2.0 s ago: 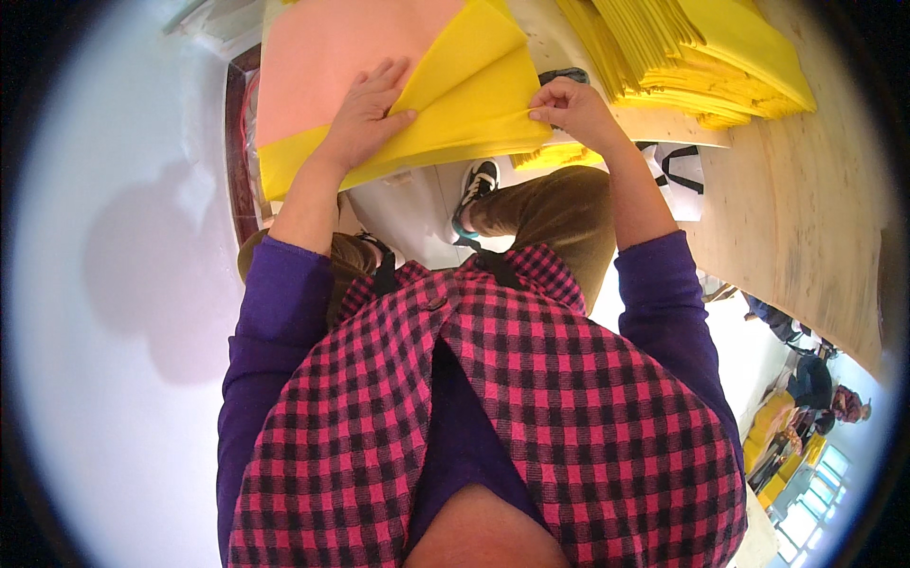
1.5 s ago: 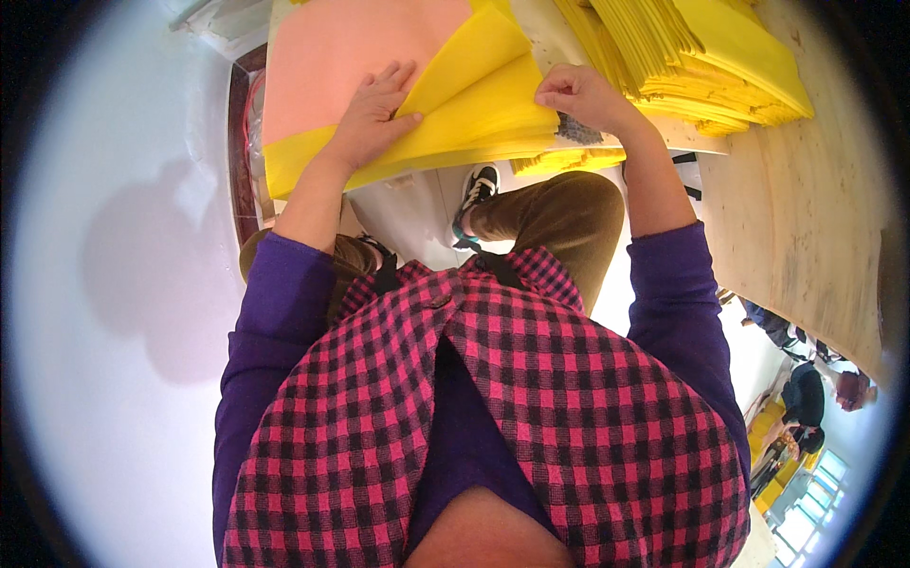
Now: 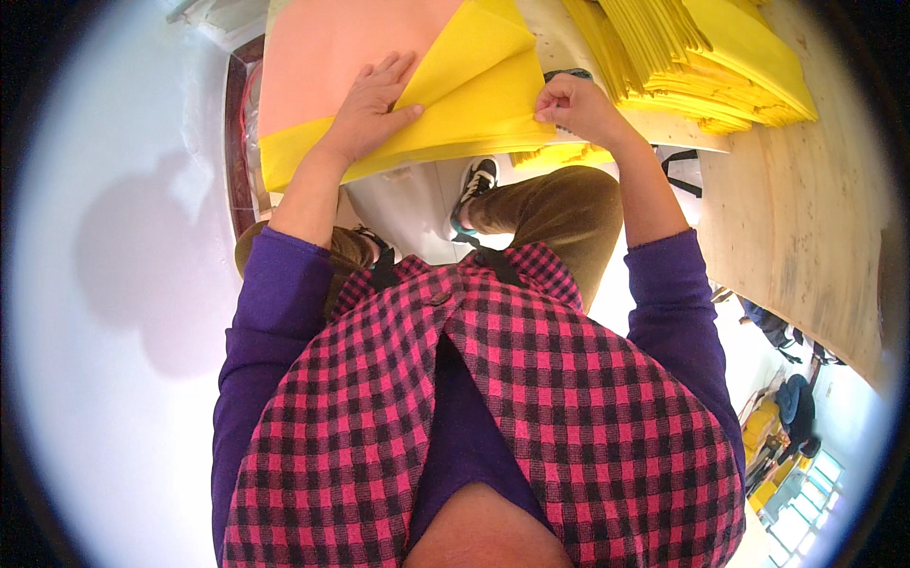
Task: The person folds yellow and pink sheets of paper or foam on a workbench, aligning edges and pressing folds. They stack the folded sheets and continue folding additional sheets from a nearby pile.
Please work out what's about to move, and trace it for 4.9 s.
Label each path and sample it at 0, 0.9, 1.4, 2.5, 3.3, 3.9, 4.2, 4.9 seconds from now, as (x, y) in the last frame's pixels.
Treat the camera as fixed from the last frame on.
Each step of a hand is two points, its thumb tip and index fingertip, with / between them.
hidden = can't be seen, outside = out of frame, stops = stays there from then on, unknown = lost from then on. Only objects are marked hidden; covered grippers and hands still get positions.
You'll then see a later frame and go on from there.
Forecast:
pink sheet: hidden (364, 41) (368, 39) (369, 41) (370, 48) (367, 51) (365, 40) (359, 18)
bunch of yellow sheets: (434, 82) (425, 100) (421, 103) (415, 107) (396, 108) (390, 108) (389, 93) (387, 69)
right hand: (536, 115)/(541, 107) (537, 61)/(547, 59) (537, 62)/(547, 63) (531, 96)/(520, 76) (532, 85)/(525, 74) (541, 87)/(537, 78) (545, 71)/(545, 66) (541, 57)/(541, 55)

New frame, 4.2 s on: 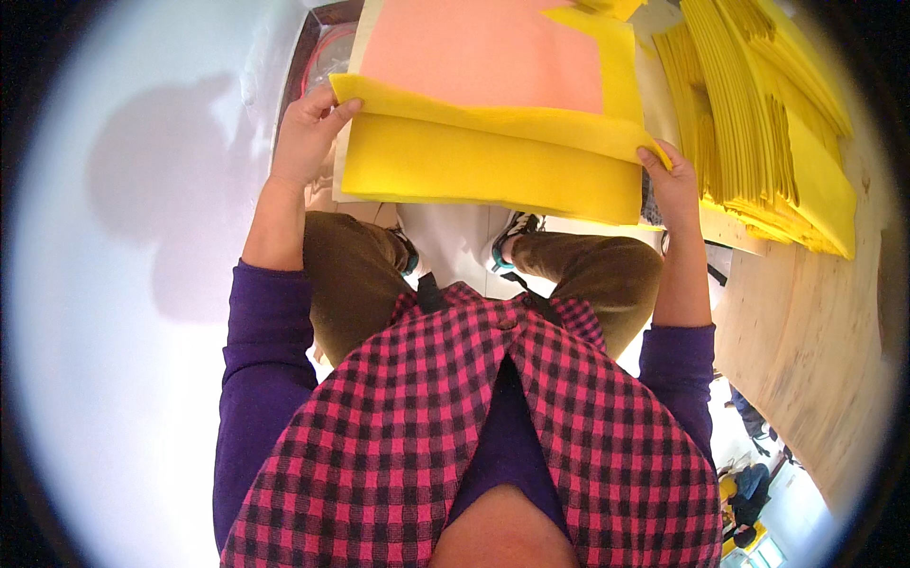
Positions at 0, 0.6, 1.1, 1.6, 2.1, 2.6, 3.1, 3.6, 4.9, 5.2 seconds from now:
pink sheet: (483, 57) (484, 30) (481, 33) (484, 39) (484, 43) (485, 42) (486, 43) (486, 47) (491, 64) (495, 68)
bunch of yellow sheets: (491, 121) (496, 96) (495, 106) (496, 113) (497, 119) (498, 116) (494, 115) (491, 125) (497, 142) (498, 150)
left hand: (358, 103)/(363, 92) (361, 94)/(367, 100) (361, 92)/(374, 91) (372, 117)/(378, 91) (358, 90)/(374, 92) (373, 107)/(379, 98) (373, 108)/(378, 96) (354, 87)/(372, 93) (375, 111)/(377, 105) (364, 114)/(369, 96)
right hand: (638, 148)/(637, 141) (639, 134)/(637, 127) (637, 138)/(635, 130) (640, 145)/(640, 136) (647, 137)/(640, 137) (643, 136)/(645, 129) (540, 148)/(548, 112) (523, 182)/(530, 164) (527, 223)/(529, 200) (601, 226)/(606, 216)

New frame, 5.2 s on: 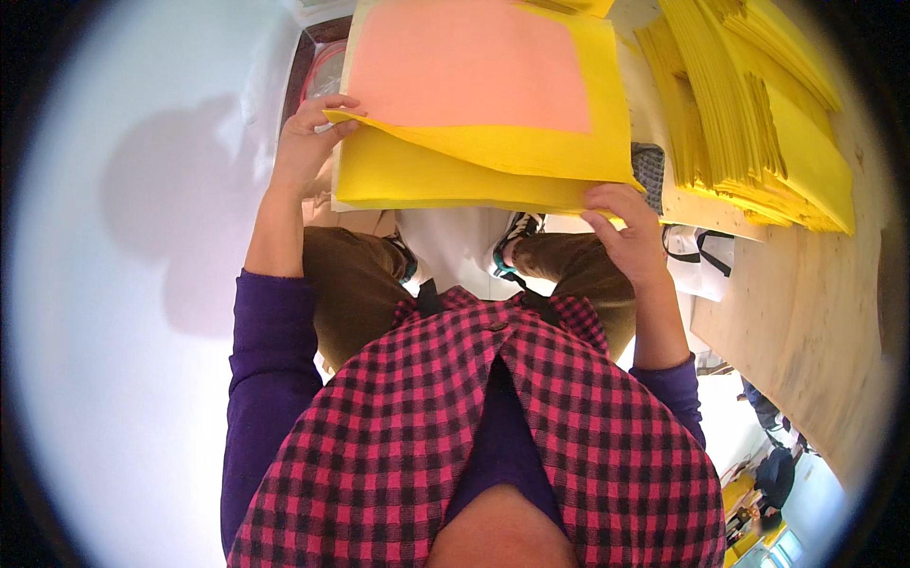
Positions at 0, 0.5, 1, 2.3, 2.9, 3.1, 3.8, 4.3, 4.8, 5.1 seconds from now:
pink sheet: (472, 68) (473, 65) (475, 66) (476, 77) (485, 81) (485, 79) (481, 77) (487, 80) (485, 85) (474, 82)
bunch of yellow sheets: (481, 146) (479, 136) (481, 143) (474, 163) (477, 172) (479, 170) (482, 177) (482, 180) (478, 178) (471, 178)
left hand: (353, 121)/(357, 104) (355, 116)/(359, 103) (355, 130)/(364, 116) (362, 148)/(369, 131) (365, 147)/(371, 134) (367, 147)/(371, 136) (365, 161)/(375, 145) stops
right hand: (588, 214)/(592, 204) (617, 194)/(651, 155) (615, 179)/(610, 163) (593, 132)/(600, 111) (597, 157)/(598, 145) (609, 111)/(615, 99) (537, 2)/(546, 0) (543, 18)/(544, 14) (547, 17)/(545, 6) (492, 24)/outside

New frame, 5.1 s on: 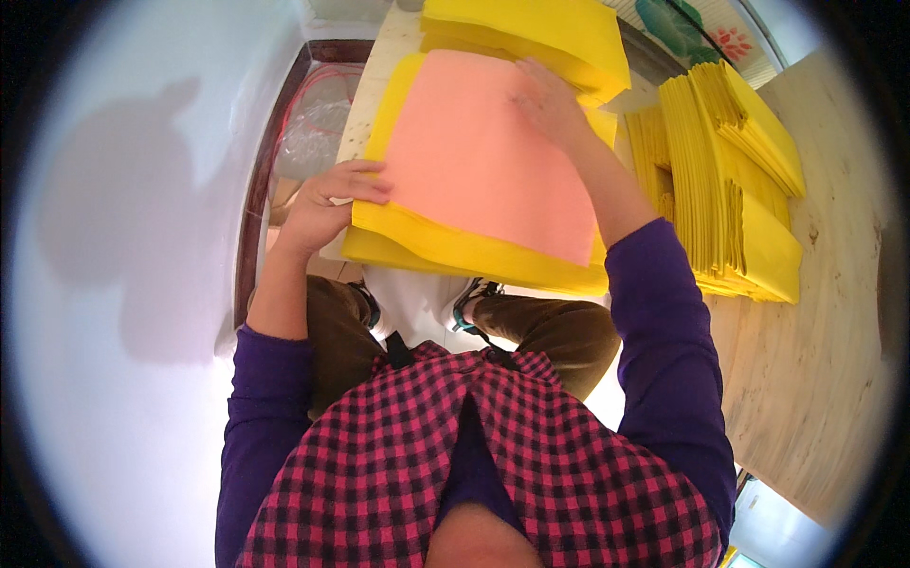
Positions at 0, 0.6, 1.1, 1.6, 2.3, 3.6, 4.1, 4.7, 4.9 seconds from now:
pink sheet: (488, 151) (483, 154) (477, 160) (479, 159) (481, 154) (486, 155) (490, 160) (499, 167) (502, 168)
left hand: (370, 208)/(382, 200) (371, 209)/(383, 201) (369, 209)/(385, 204) (370, 206)/(390, 202) (369, 213)/(386, 204) (367, 205)/(386, 201) (369, 204)/(381, 194) (362, 188)/(376, 165) (368, 180)/(379, 164)
right hand: (512, 92)/(521, 62) (482, 126)/(483, 90) (405, 143)/(391, 141) (401, 154)/(389, 149) (457, 226)/(449, 191) (487, 234)/(485, 227) (483, 261)/(482, 227) (515, 294)/(537, 242) (489, 279)/(511, 230)

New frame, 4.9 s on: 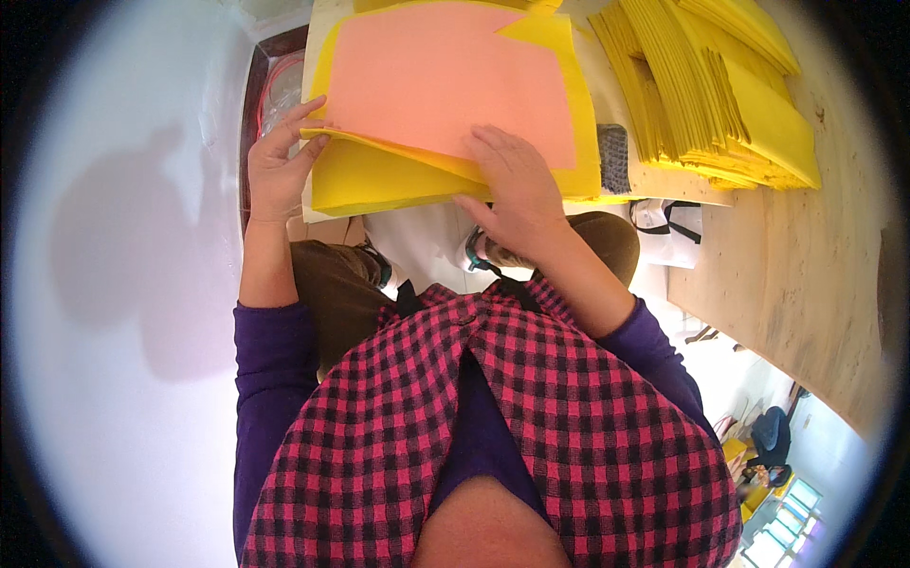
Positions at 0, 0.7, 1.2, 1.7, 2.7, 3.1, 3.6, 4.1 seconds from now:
pink sheet: (446, 85) (449, 79) (442, 64) (439, 52) stops
bunch of yellow sheets: (446, 163) (447, 138) (453, 123) (452, 114) (448, 109) stops
left hand: (323, 138)/(328, 120) (311, 140)/(315, 128) (303, 143)/(300, 129) (304, 135)/(305, 118) (319, 126)/(314, 108) (317, 128)/(304, 106) (319, 134)/(300, 105) (320, 137)/(299, 104)
right hand: (466, 198)/(472, 142) (582, 161)/(578, 151) (588, 153)/(584, 134) (585, 125)/(577, 117) (573, 115)/(578, 123) (574, 113)/(584, 126) (574, 113)/(583, 116) (573, 119)/(592, 103)

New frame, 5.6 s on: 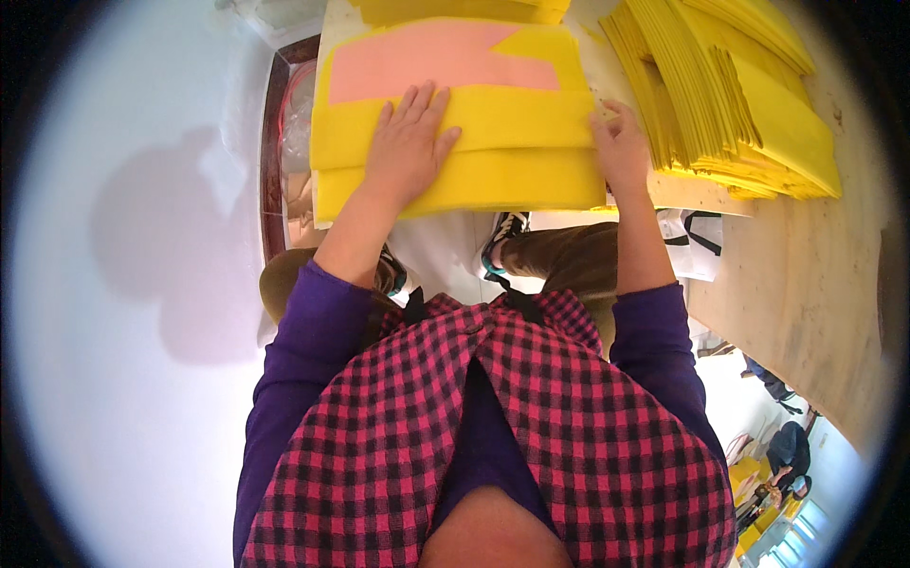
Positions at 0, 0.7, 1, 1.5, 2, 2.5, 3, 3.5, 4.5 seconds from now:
left hand: (453, 130)/(441, 89) (449, 130)/(435, 88) (393, 133)/(369, 96) (474, 114)/(464, 69) unknown
right hand: (589, 117)/(606, 102) (458, 131)/(484, 83) (508, 130)/(538, 85) (505, 127)/(537, 82) (549, 135)/(583, 99) (532, 153)/(558, 116) (603, 139)/(575, 133) (579, 99)/(571, 100) (594, 93)/(579, 98)

